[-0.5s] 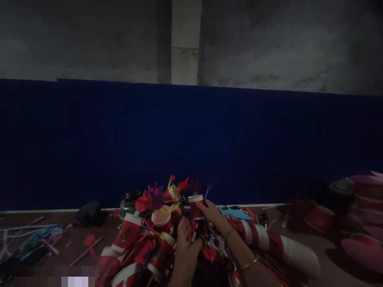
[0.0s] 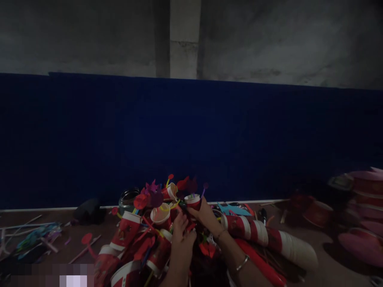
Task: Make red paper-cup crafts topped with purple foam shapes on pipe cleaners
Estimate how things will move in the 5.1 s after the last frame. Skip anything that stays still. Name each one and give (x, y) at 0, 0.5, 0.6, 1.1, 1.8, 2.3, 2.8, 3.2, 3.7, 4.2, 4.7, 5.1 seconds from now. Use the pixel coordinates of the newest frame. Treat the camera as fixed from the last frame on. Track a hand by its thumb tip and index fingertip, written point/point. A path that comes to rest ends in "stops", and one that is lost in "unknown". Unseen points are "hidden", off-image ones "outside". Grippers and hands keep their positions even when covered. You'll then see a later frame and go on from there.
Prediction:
undecorated red paper cup: (230, 224) (232, 226) (233, 225) (212, 227) (195, 267) (197, 276) (198, 263) (197, 281) (197, 267) (200, 269) (195, 257) (193, 256)
metal scissors: hidden hidden hidden hidden hidden hidden hidden hidden hidden hidden (224, 249) (211, 270)
left hand: (193, 230)/(182, 212) (189, 226)/(181, 211) (189, 226)/(183, 211) (195, 219)/(207, 231) (195, 272)/(191, 250) outside/(183, 255) (195, 285)/(178, 247) (186, 270)/(183, 247) (193, 275)/(189, 268) (195, 254)/(195, 260) (188, 249)/(188, 244) (184, 251)/(186, 246)
right hand: (190, 208)/(195, 197) (223, 229)/(216, 212) (230, 230)/(220, 214) (210, 235)/(206, 213) (217, 282)/(207, 266) (209, 265)/(199, 249) (199, 281)/(196, 240) (229, 262)/(213, 250) (226, 250)/(217, 244) (224, 258)/(213, 249) (216, 243)/(210, 234) (204, 275)/outside

